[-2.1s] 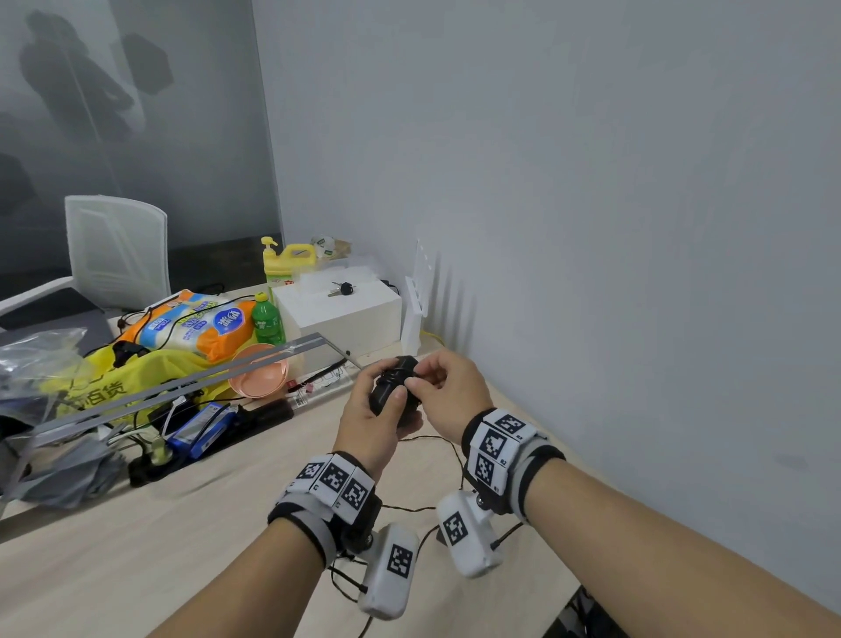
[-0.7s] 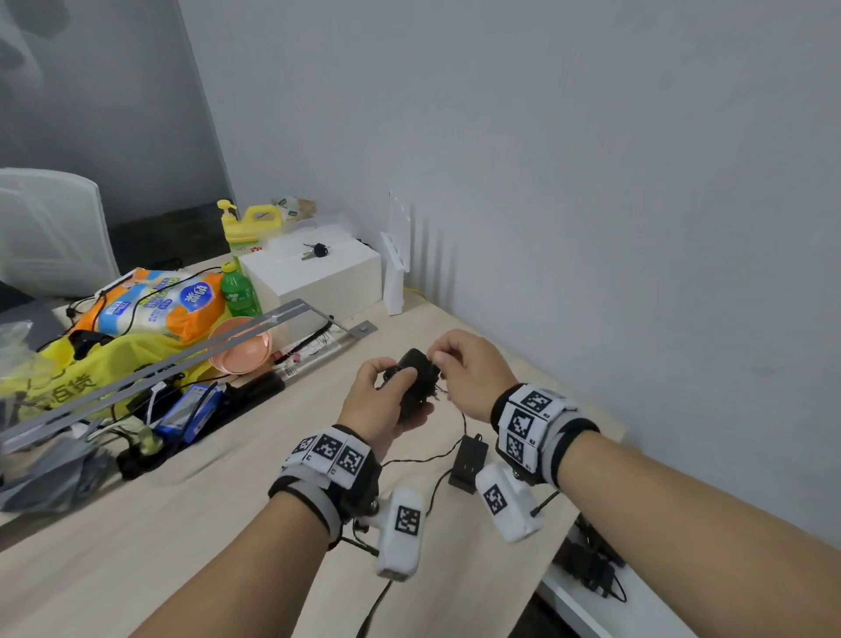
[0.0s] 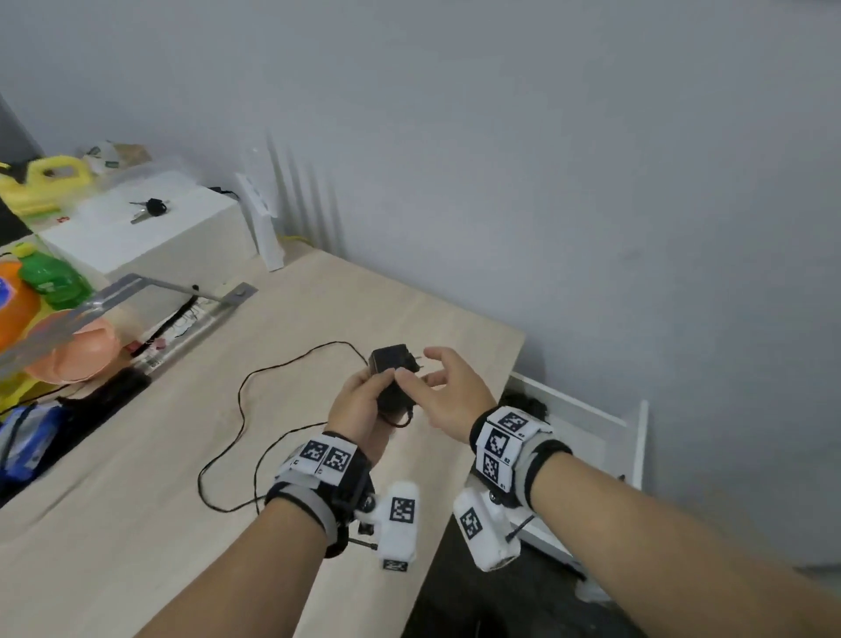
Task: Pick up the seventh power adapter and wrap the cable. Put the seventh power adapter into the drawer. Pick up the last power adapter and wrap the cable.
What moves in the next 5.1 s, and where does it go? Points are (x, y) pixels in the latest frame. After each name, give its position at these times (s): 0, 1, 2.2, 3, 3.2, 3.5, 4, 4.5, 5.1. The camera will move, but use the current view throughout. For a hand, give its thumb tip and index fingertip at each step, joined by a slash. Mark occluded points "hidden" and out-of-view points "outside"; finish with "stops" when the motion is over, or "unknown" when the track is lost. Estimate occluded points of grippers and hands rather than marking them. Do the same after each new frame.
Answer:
black power adapter (seventh): (394, 376) (574, 426) hidden (572, 435) stops
black power adapter (last): (377, 410) (377, 410) (377, 410) (380, 407) (388, 408) (367, 347) (279, 248) (291, 251) (277, 329)
left hand: (391, 368)/(397, 369) (543, 440)/(534, 412) (507, 411)/(500, 379) (398, 427)/(359, 401) (390, 427)/(376, 408) (368, 372)/(363, 361) (293, 269)/(292, 258) (303, 258)/(312, 250) (309, 343)/(274, 335)
right hand: (395, 369)/(419, 349) (572, 446)/(582, 424) (553, 401)/(555, 374) (431, 424)/(427, 394) (423, 415)/(425, 385) (377, 318)/(387, 317) (350, 252)/(347, 284) (340, 281)/(362, 319) (426, 261)/(435, 317)

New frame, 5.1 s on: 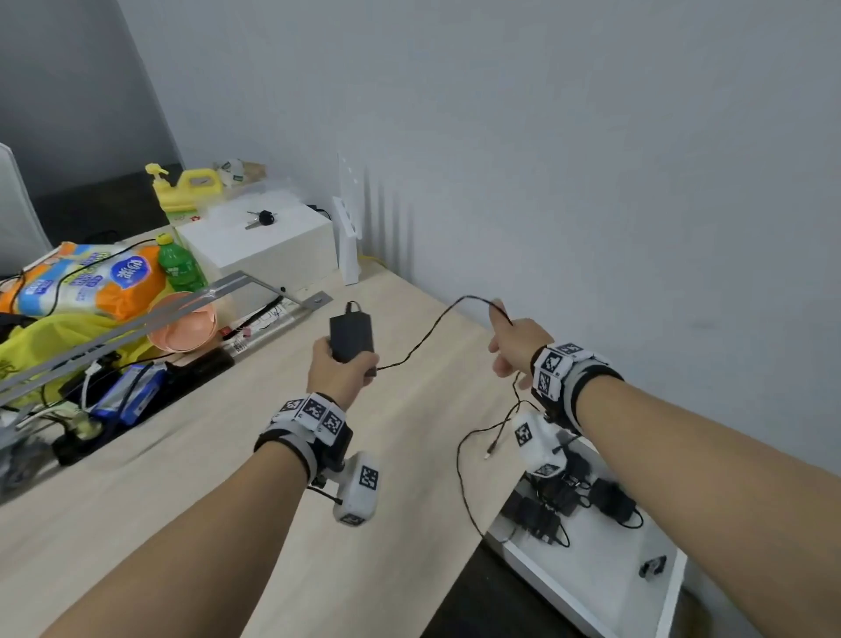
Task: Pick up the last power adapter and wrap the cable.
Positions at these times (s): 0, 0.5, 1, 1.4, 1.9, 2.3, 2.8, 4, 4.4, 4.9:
black power adapter (last): (351, 338) (368, 285) (366, 284) (351, 271) (368, 283) (371, 292) (415, 360) (379, 346) (374, 307) (353, 314)
left hand: (376, 355)/(347, 342) (389, 310)/(366, 283) (392, 301)/(376, 289) (373, 273)/(375, 276) (376, 273)/(386, 282) (392, 322)/(369, 293) (405, 390)/(421, 338) (364, 363)/(377, 322) (376, 342)/(374, 300) (355, 333)/(350, 291)
right hand: (492, 300)/(491, 352) (501, 163)/(476, 222) (466, 324)/(440, 302) (385, 337)/(391, 320) (401, 319)/(404, 327) (405, 317)/(421, 328) (392, 298)/(406, 304) (379, 321)/(398, 321) (410, 292)/(396, 305) (372, 315)/(394, 331)

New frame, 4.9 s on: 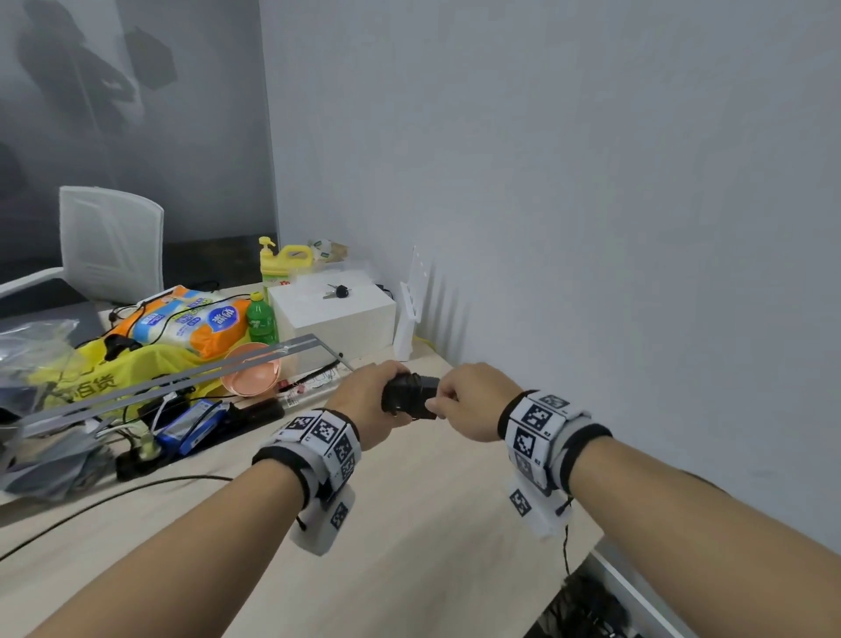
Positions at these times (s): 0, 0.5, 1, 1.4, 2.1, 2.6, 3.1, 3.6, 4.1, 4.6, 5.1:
black power adapter (last): (411, 395) (420, 418) (407, 382) (405, 423) (402, 386) (409, 443) (414, 389) (404, 406) (423, 432) (391, 389) (411, 470)
left hand: (408, 412)/(411, 373) (417, 444)/(423, 399) (414, 398)/(402, 369) (392, 437)/(407, 400) (411, 399)/(396, 381) (391, 451)/(413, 412) (416, 418)/(417, 398) (407, 428)/(401, 394) (409, 464)/(423, 413) (401, 413)/(383, 389) (391, 488)/(416, 445)
right hand: (428, 399)/(445, 417) (428, 380)/(435, 396) (422, 412)/(419, 435) (425, 393)/(448, 404) (425, 419)/(427, 447) (423, 414)/(439, 424) (437, 401)/(427, 405) (416, 419)/(432, 435) (421, 395)/(434, 407) (415, 429)/(402, 446) (413, 412)/(439, 418)

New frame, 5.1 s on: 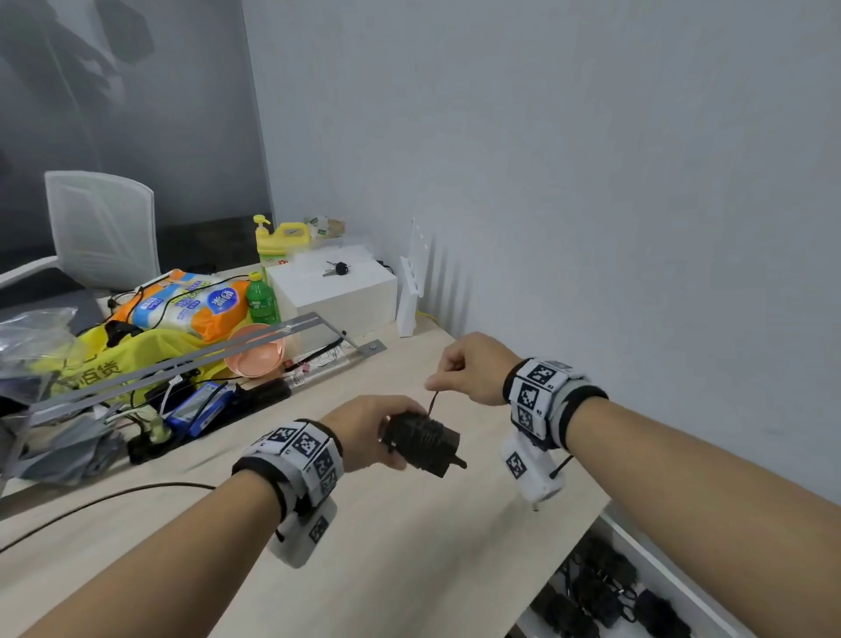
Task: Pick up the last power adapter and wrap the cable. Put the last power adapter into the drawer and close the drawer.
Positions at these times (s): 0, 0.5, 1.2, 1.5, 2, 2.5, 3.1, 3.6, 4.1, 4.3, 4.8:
black power adapter (last): (422, 442) (411, 360) (387, 357) (404, 381) (405, 382) (387, 388) (393, 434) (445, 481) (555, 550) (601, 575) (645, 589)
left hand: (403, 460)/(425, 417) (425, 390)/(406, 371) (403, 374)/(385, 367) (413, 401)/(395, 382) (418, 402)/(402, 390) (404, 407)/(382, 411) (390, 457)/(390, 428) (431, 511)/(453, 455) (548, 580)/(527, 564) (586, 600)/(574, 591) (638, 607)/(615, 594)
right hand: (421, 384)/(447, 389) (437, 381)/(433, 395) (441, 389)/(444, 393) (443, 345)/(434, 358) (430, 375)/(404, 373) (398, 386)/(402, 386) (386, 379)/(388, 382) (448, 425)/(458, 440) (550, 551)/(563, 507) (612, 581)/(619, 548) (636, 632)/(644, 555)

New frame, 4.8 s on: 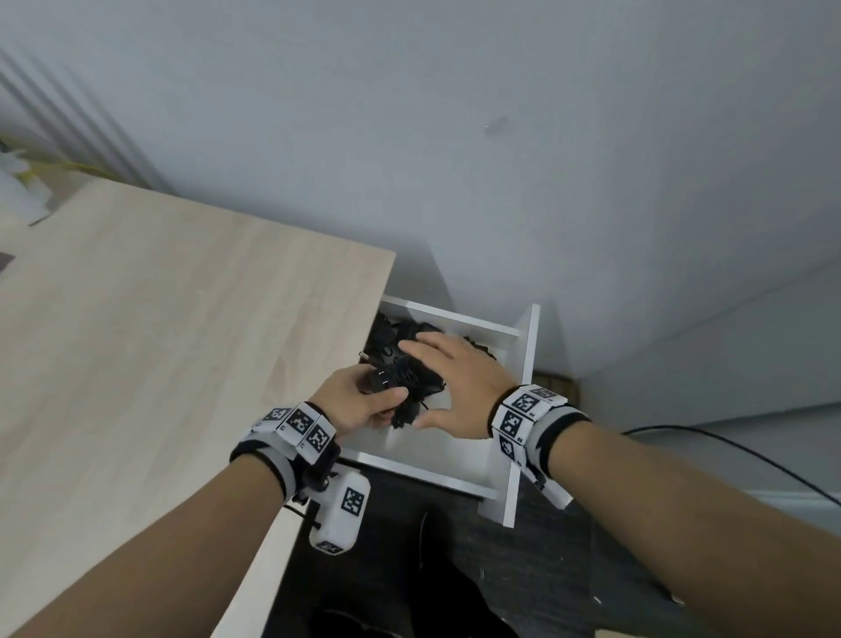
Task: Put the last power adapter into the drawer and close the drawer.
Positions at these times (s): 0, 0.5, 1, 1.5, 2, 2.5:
black power adapter (last): (405, 379) (440, 393) (450, 391) (447, 393) (439, 402) (439, 402)
white drawer: (449, 401) (449, 401) (449, 401) (449, 401) (445, 399) (427, 395)
left hand: (409, 393)/(394, 389) (429, 404)/(412, 376) (408, 409)/(401, 376) (410, 404)/(402, 371) (381, 420)/(377, 379) (328, 450)/(321, 402)
right hand: (411, 419)/(404, 339) (444, 420)/(452, 383) (471, 414)/(465, 381) (451, 403)/(464, 368) (493, 397)/(528, 363) (454, 396)/(489, 402)

